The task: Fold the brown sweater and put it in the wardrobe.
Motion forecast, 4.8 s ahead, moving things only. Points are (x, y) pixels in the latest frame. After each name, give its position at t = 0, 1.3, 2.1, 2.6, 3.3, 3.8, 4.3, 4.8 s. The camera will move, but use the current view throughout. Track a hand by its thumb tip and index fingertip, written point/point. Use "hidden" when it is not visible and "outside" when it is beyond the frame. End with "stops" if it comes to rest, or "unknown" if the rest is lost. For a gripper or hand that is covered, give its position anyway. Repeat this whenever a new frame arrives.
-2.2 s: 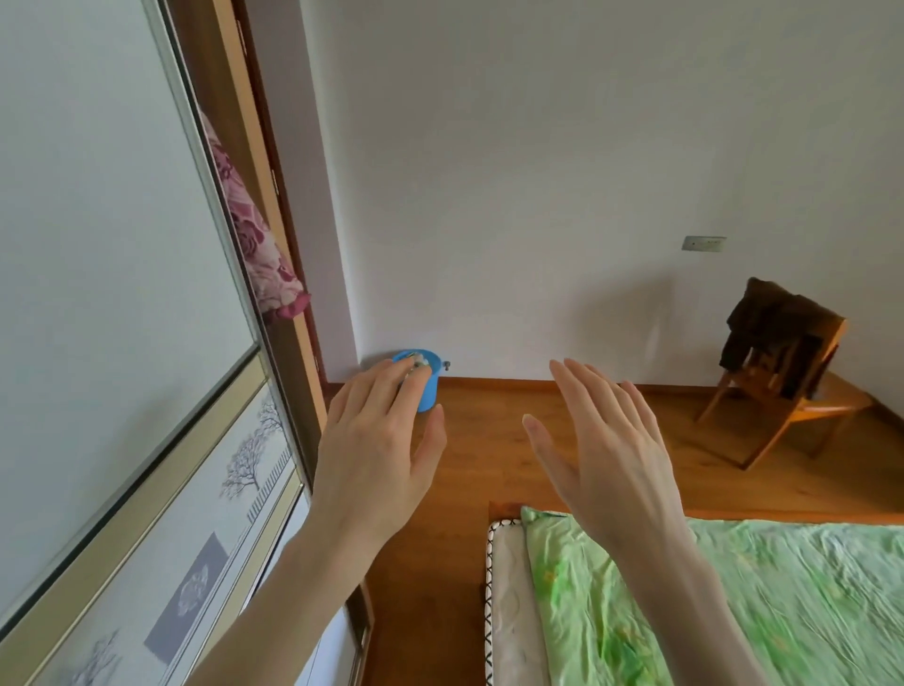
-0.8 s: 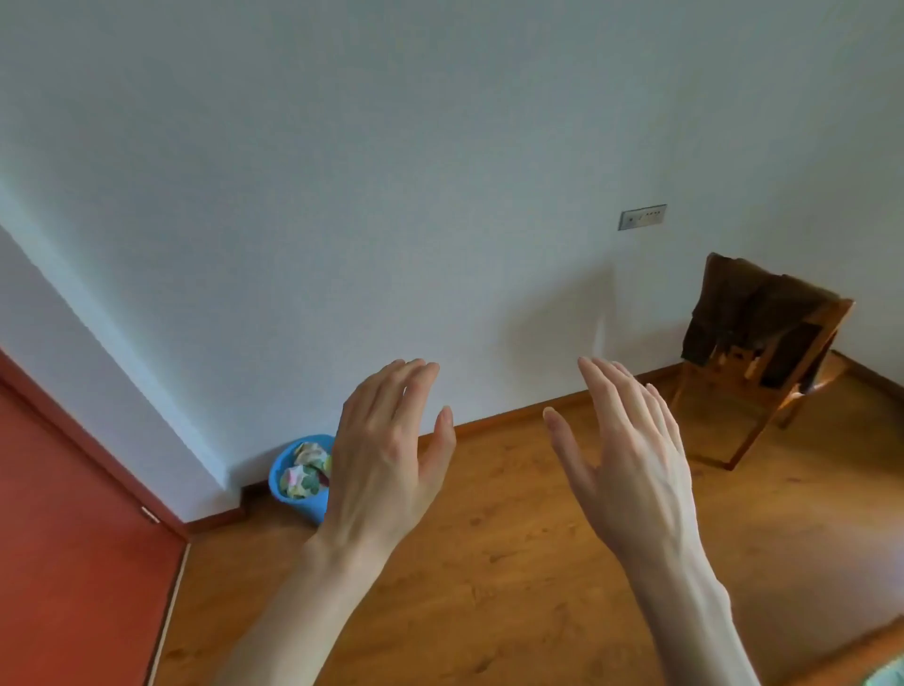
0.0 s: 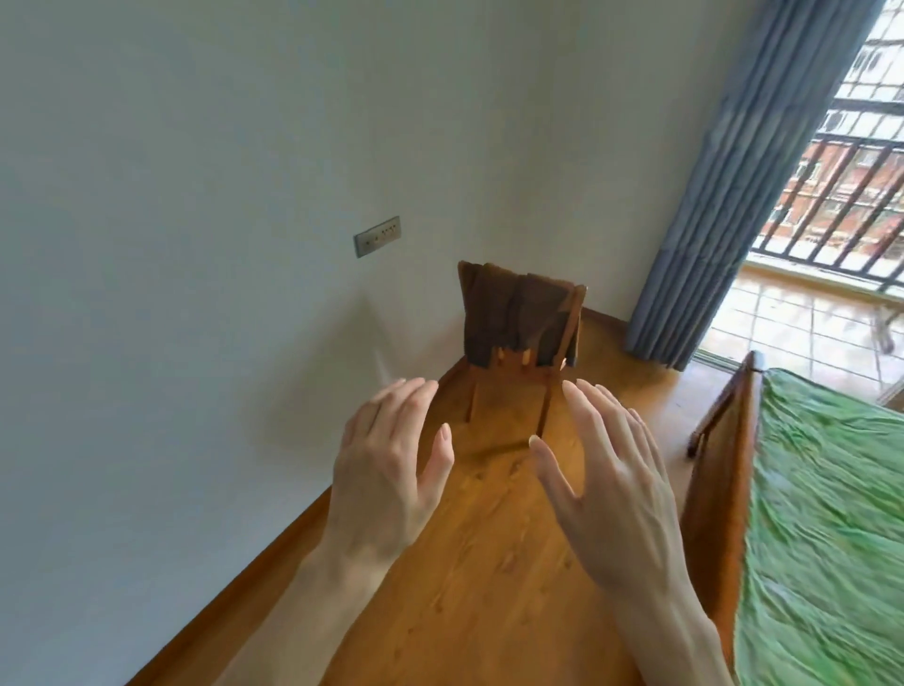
brown sweater with grey trim: (517, 311) (517, 311) (514, 306) (506, 300) (515, 245) (522, 208) (558, 186) (688, 188)
left hand: (448, 429)/(433, 390) (468, 286)/(462, 279) (477, 318)/(473, 318) (461, 300)/(458, 303) (462, 225)/(472, 216) (483, 168)/(482, 174) (542, 113)/(544, 121) (672, 72)/(668, 80)
right hand: (536, 444)/(569, 391) (515, 296)/(536, 283) (511, 324)/(529, 328) (537, 306)/(538, 313) (563, 250)/(561, 230) (585, 169)/(585, 167) (658, 126)/(657, 127) (833, 83)/(837, 96)

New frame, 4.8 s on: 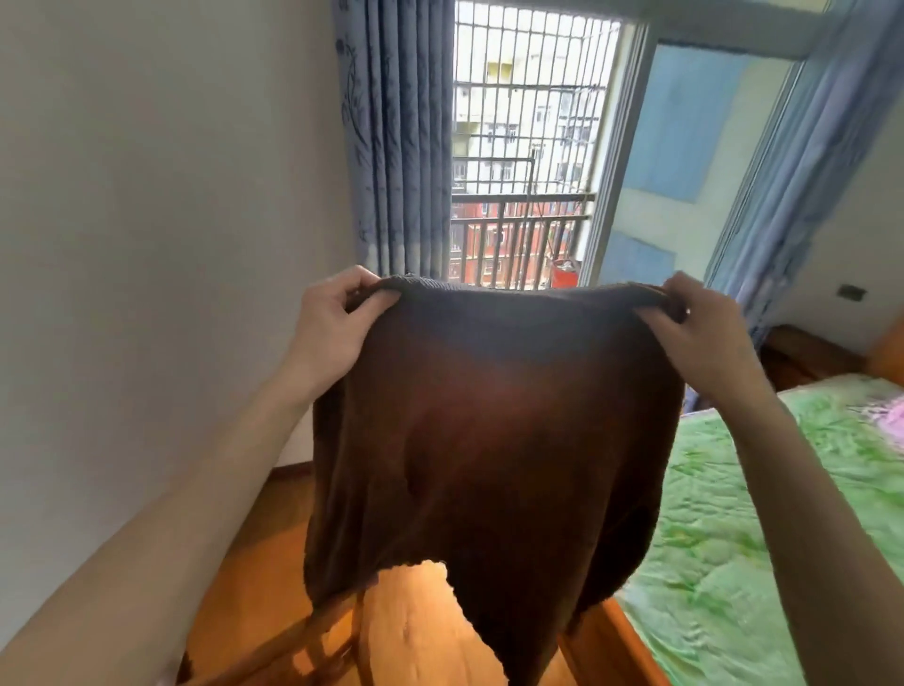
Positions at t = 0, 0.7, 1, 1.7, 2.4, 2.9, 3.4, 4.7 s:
brown sweater with grey trim: (501, 446) (851, 464) outside outside outside outside outside (877, 666)
left hand: (394, 292)/(392, 303) (706, 305)/(706, 310) (795, 317)/(794, 327) outside outside outside (902, 512)/(886, 514) (901, 617)/(893, 590)
right hand: (638, 300)/(656, 319) outside outside outside outside outside outside outside

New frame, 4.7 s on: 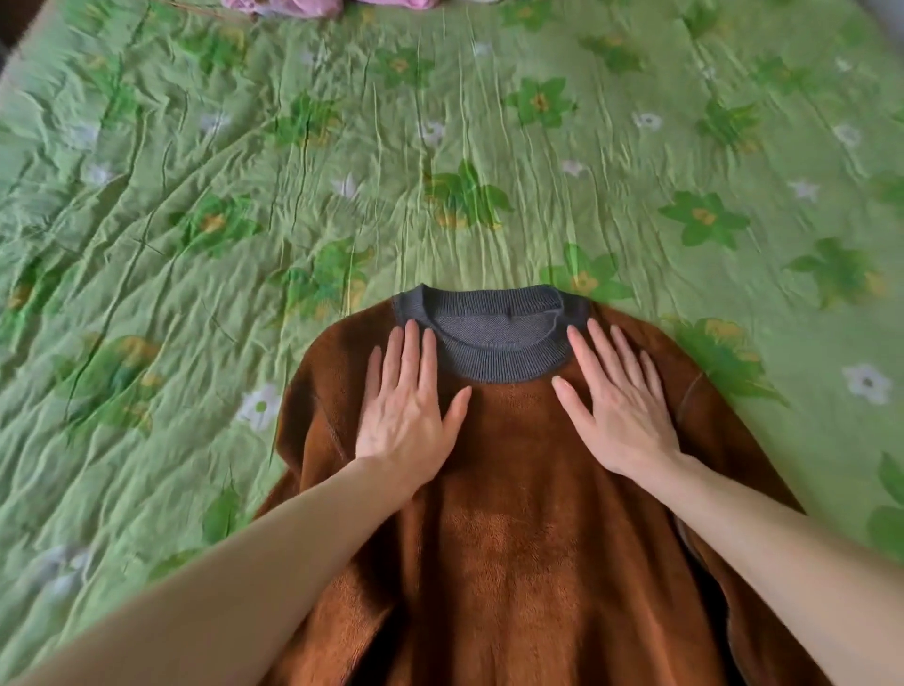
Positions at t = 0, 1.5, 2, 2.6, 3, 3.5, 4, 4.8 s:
brown sweater with grey trim: (516, 545) (517, 604) (552, 607) (570, 608) (583, 586) (595, 569) (624, 571) (525, 613)
left hand: (463, 386)/(421, 332) (722, 500)/(676, 434) (835, 551)/(777, 465) outside (896, 478)/(900, 447) outside outside outside/(856, 450)
right hand: (563, 381)/(577, 328) (829, 622)/(799, 583) outside outside outside outside outside outside

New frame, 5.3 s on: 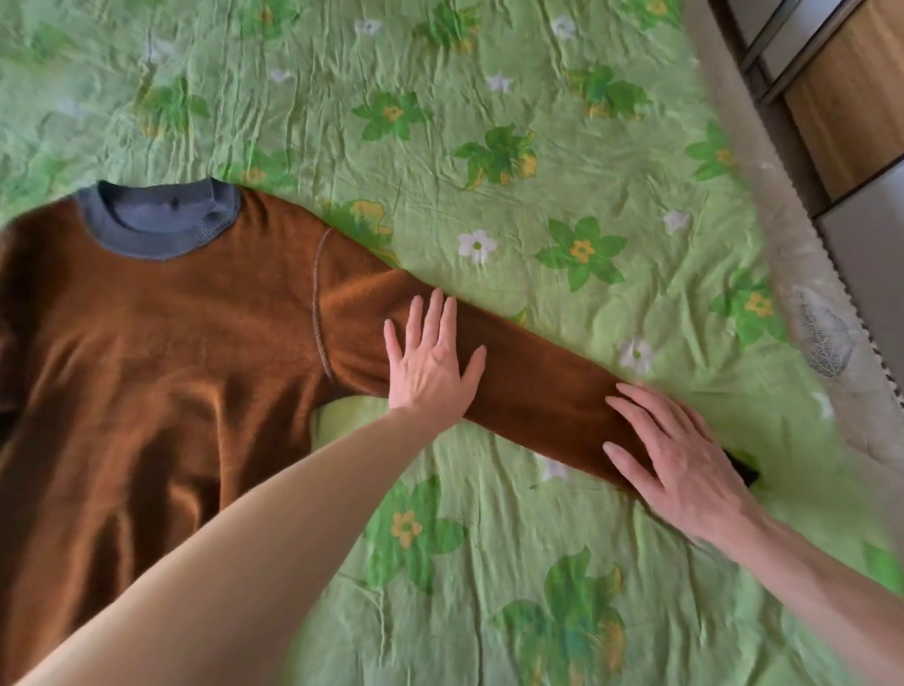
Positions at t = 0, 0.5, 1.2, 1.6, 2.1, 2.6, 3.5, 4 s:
brown sweater with grey trim: (162, 431) (162, 431) (162, 431) (126, 437) (15, 436) outside outside outside
left hand: (481, 343)/(448, 297) (201, 340)/(202, 298) outside outside outside outside outside outside
right hand: (611, 440)/(612, 391) (246, 356)/(278, 288) outside outside outside outside outside outside

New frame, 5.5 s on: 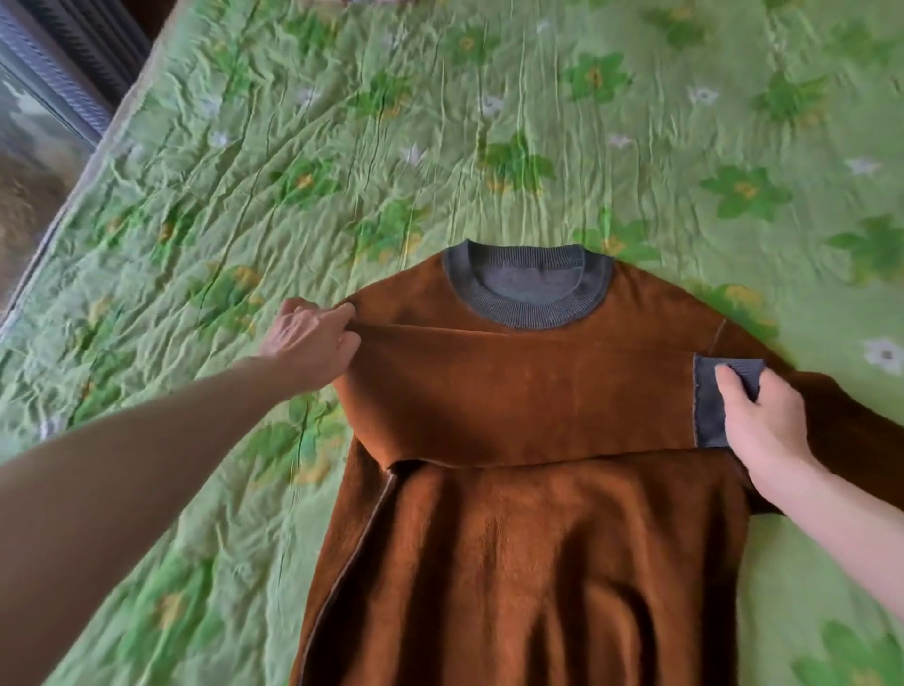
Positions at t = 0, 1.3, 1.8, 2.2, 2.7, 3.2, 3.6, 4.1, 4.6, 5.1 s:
brown sweater with grey trim: (544, 495) (521, 500) (521, 500) (521, 500) (549, 487) (615, 493) (554, 469) (611, 504) (523, 497) (502, 490)
left hand: (345, 334)/(333, 343) (415, 369)/(397, 326) (516, 407)/(505, 355) (682, 477)/(671, 423) (791, 532)/(785, 466) (837, 555)/(848, 491) (839, 561)/(843, 500) outside (524, 324)/(534, 319) (317, 350)/(326, 350)
right hand: (723, 366)/(718, 379) (634, 390)/(651, 345) (644, 408)/(657, 364) (823, 469)/(842, 428) outside outside outside outside (765, 403)/(774, 367) (637, 397)/(667, 357)

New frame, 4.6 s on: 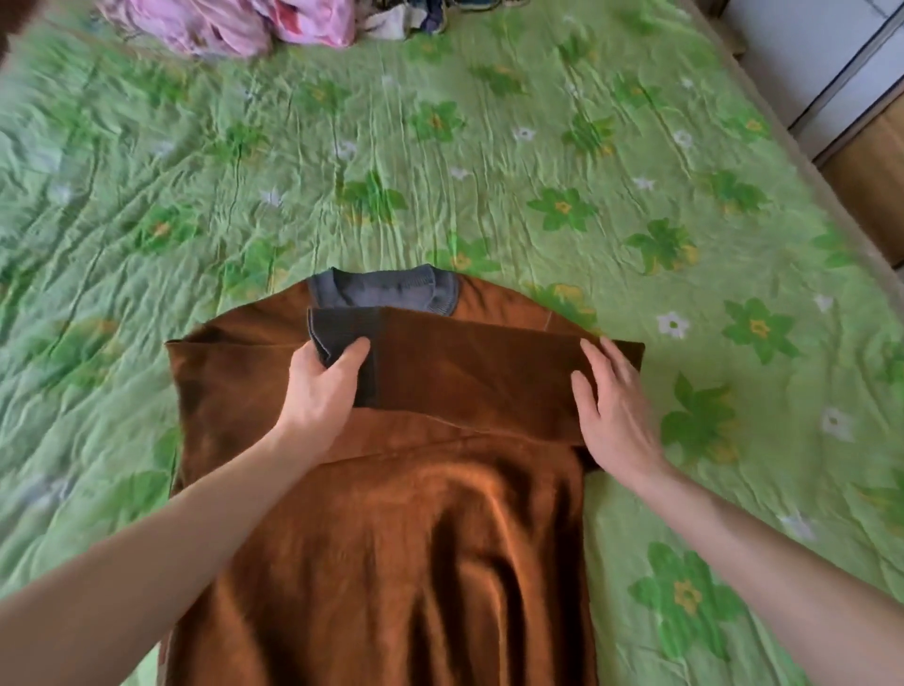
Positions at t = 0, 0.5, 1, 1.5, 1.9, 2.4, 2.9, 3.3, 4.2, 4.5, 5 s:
brown sweater with grey trim: (395, 495) (381, 493) (398, 484) (398, 484) (397, 488) (406, 524) (405, 526) (416, 534) (416, 534) (416, 534) (412, 552)
left hand: (362, 336)/(368, 330) (174, 390)/(182, 387) (232, 407)/(210, 370) (253, 366)/(246, 357) (263, 335)/(266, 309) (262, 414)/(275, 373) (260, 392)/(273, 360) (297, 429)/(294, 380) outside/(283, 642) outside outside
right hand: (575, 375)/(583, 345) (484, 388)/(509, 350) (457, 390)/(479, 346) (458, 336)/(469, 305) (455, 291)/(452, 277) (513, 379)/(506, 369) (484, 380)/(478, 352) (488, 396)/(496, 353) outside/(498, 612) outside outside

